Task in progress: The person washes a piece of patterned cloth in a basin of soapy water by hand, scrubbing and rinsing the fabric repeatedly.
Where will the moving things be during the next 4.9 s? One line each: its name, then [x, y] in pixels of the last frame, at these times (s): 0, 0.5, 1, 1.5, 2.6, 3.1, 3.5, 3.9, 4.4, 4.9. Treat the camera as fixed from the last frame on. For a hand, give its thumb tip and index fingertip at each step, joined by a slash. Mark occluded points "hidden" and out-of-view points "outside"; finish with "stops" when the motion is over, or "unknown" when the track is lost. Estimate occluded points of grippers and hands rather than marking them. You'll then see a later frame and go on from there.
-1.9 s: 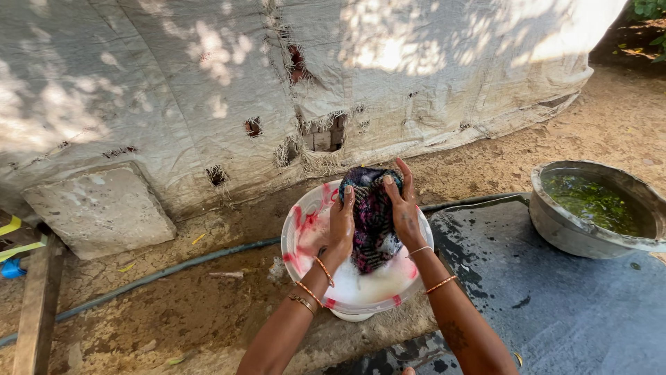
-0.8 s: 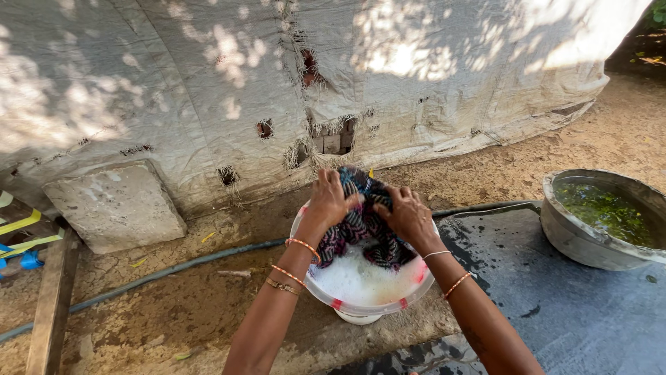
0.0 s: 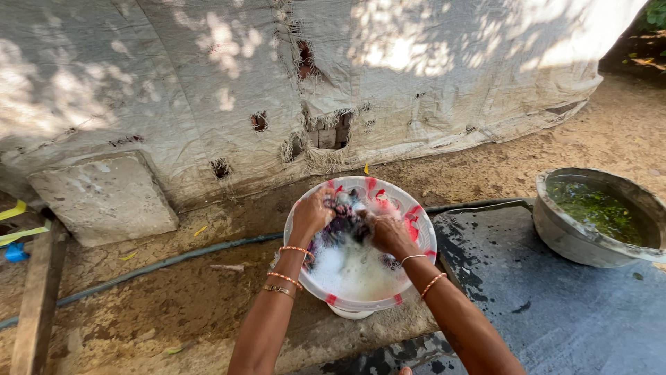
dark patterned cloth: [343, 224] [332, 222] [367, 238] [350, 219] [368, 230] [352, 212] [353, 228] [350, 241] [348, 203] [348, 213]
left hand: [333, 211]/[335, 191] [352, 236]/[353, 209] [332, 247]/[332, 248] [307, 180]/[321, 166] [350, 247]/[353, 215] [342, 172]/[343, 157] [339, 244]/[347, 213] [336, 244]/[334, 241] [330, 152]/[331, 138] [323, 157]/[325, 145]
right hand: [376, 228]/[367, 213] [368, 236]/[366, 221] [377, 261]/[375, 259] [413, 161]/[406, 172] [383, 210]/[374, 201] [370, 213]/[381, 174] [371, 235]/[356, 197] [369, 260]/[357, 232] [370, 176]/[383, 147] [399, 147]/[395, 158]

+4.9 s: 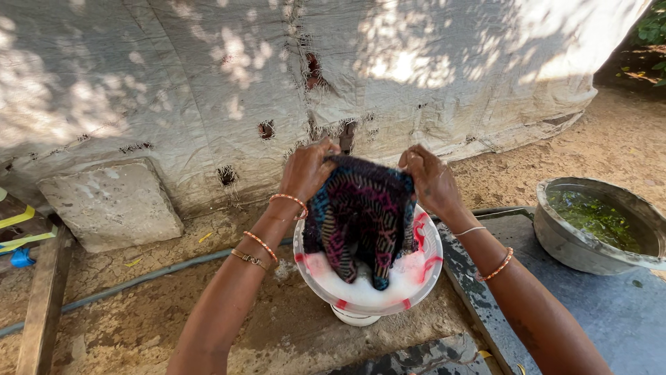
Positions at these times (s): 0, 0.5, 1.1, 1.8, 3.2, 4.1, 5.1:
dark patterned cloth: [360, 217] [366, 232] [365, 230] [360, 240] [366, 235] [367, 190] [367, 237]
left hand: [336, 163]/[337, 152] [361, 243]/[366, 213] [339, 219]/[331, 201] [340, 258]/[342, 234] [352, 237]/[349, 224] [341, 140]/[329, 125] [353, 265]/[351, 255]
right hand: [410, 154]/[405, 165] [367, 245]/[363, 216] [387, 206]/[385, 198] [377, 250]/[357, 224] [378, 234]/[368, 222] [414, 133]/[406, 135] [390, 268]/[374, 249]

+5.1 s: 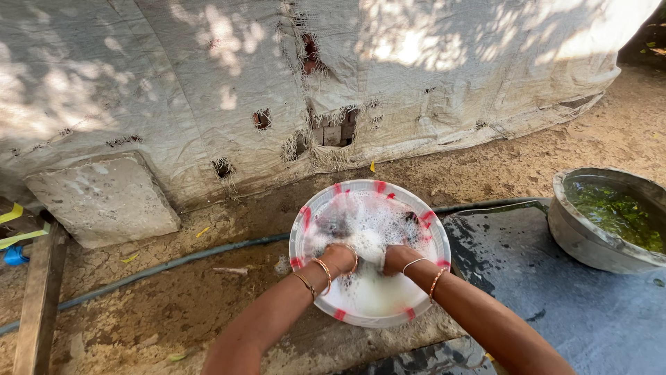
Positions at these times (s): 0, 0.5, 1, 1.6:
dark patterned cloth: [366, 237] [360, 215] [370, 251] [363, 244]
left hand: [351, 266]/[349, 256] [325, 156]/[330, 149] [345, 241]/[353, 215] [337, 218]/[344, 217]
right hand: [391, 272]/[374, 250] [396, 168]/[391, 153] [378, 231]/[374, 210] [379, 228]/[383, 222]

